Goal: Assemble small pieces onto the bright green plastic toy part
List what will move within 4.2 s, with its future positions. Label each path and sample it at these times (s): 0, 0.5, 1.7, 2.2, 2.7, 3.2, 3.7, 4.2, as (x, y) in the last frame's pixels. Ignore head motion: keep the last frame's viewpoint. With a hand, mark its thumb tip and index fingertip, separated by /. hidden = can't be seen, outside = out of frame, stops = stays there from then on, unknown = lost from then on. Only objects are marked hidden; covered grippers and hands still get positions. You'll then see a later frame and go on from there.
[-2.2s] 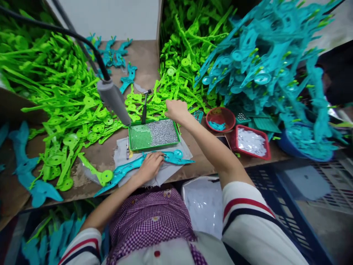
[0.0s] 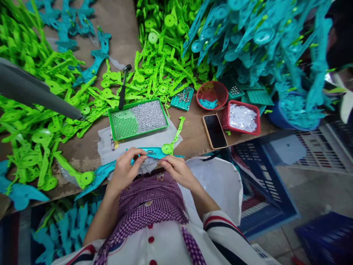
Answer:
long teal plastic toy body: (130, 158) (125, 161) (128, 158) (131, 155) (135, 153) (138, 152) stops
thin black wire: (145, 163) hidden hidden hidden hidden (140, 143) stops
left hand: (145, 154)/(147, 154) (167, 151)/(170, 141) (165, 151)/(165, 151) (168, 151)/(167, 153) (171, 148)/(172, 148) (177, 148)/(180, 140) (174, 150)/(178, 144) (174, 150)/(178, 144)
right hand: (159, 162)/(154, 166) (178, 148)/(178, 159) (166, 153)/(168, 153) (169, 153)/(170, 153) (173, 148)/(174, 150) (183, 125)/(181, 127) (182, 129)/(180, 131) (182, 130)/(180, 132)

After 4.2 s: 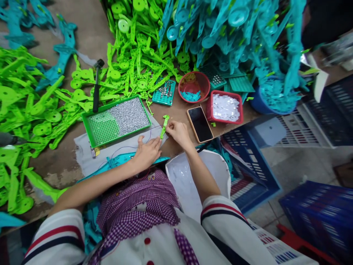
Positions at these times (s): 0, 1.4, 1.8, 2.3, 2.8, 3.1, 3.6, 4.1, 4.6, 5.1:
bright green plastic toy arm with round end: (163, 132) (160, 138) (163, 129) (161, 138) stops
left hand: (159, 149)/(163, 142) (158, 128)/(164, 129) (166, 139)/(167, 140) (159, 139)/(161, 140) (157, 140)/(157, 141) (159, 142)/(157, 143) (160, 141)/(156, 142) (161, 140)/(158, 139) (160, 140)/(158, 140) (160, 140)/(160, 134)

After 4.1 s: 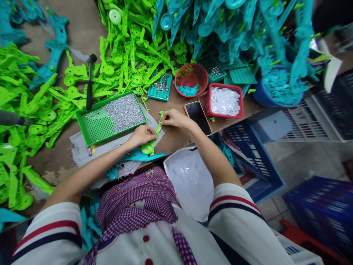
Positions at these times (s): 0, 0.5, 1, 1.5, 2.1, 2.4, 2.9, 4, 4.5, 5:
left hand: (157, 137)/(155, 136) (157, 137)/(155, 136) (156, 137)/(156, 130) (156, 137)/(161, 131) (155, 136)/(160, 131) (156, 137)/(160, 131) (155, 137)/(158, 128) (151, 139)/(152, 140) stops
right hand: (160, 123)/(162, 123) (160, 129)/(159, 130) (162, 130)/(160, 129) (160, 126)/(161, 126) (160, 127)/(161, 125) (161, 128)/(158, 128) (161, 132)/(157, 129) (155, 138)/(154, 137) stops

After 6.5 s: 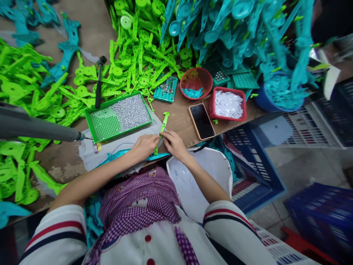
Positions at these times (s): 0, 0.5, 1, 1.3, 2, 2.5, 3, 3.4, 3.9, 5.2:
bright green plastic toy arm with round end: (161, 132) (161, 134) (161, 133) (161, 133) (161, 133) (161, 134) (160, 135) (156, 137) stops
long teal plastic toy body: (120, 155) (118, 156) (119, 156) (119, 156) (119, 156) (123, 164) (123, 164) (123, 164) (123, 164) (110, 162)
thin black wire: (124, 144) (124, 144) (124, 144) (124, 144) (124, 144) (120, 145) (120, 145) (117, 147) (116, 147) (144, 149)
left hand: (155, 141)/(157, 140) (155, 141)/(157, 141) (157, 141)/(157, 142) (157, 141)/(157, 142) (157, 141)/(156, 142) (159, 136)/(159, 137) (160, 131)/(161, 129) (153, 139)/(157, 135) (149, 143)/(150, 144) (135, 157)/(144, 152)
right hand: (165, 138)/(158, 134) (168, 133)/(162, 130) (167, 134)/(161, 131) (167, 136)/(160, 132) (169, 135)/(162, 129) (166, 128)/(165, 129) (166, 127)/(164, 127) (159, 139)/(156, 135) (156, 141)/(151, 140) (151, 143)/(153, 142)

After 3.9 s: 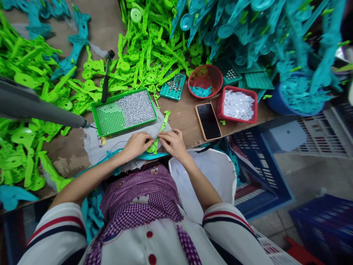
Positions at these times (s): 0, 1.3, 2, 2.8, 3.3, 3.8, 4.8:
long teal plastic toy body: (116, 155) (114, 156) (108, 159) (116, 166) (115, 165) (115, 165) (119, 157)
thin black wire: (119, 142) (147, 146) (145, 146) hidden hidden hidden hidden
left hand: (152, 140)/(153, 141) (138, 153)/(146, 148) (133, 153)/(140, 153) (128, 150)/(137, 152) (127, 148)/(137, 152) (131, 148)/(137, 154) (151, 139)/(155, 135)
right hand: (159, 138)/(155, 137) (154, 140)/(156, 139) (155, 140)/(156, 139) (144, 152)/(141, 151) (144, 153)/(142, 151) (145, 153)/(142, 151) (168, 130)/(165, 129)

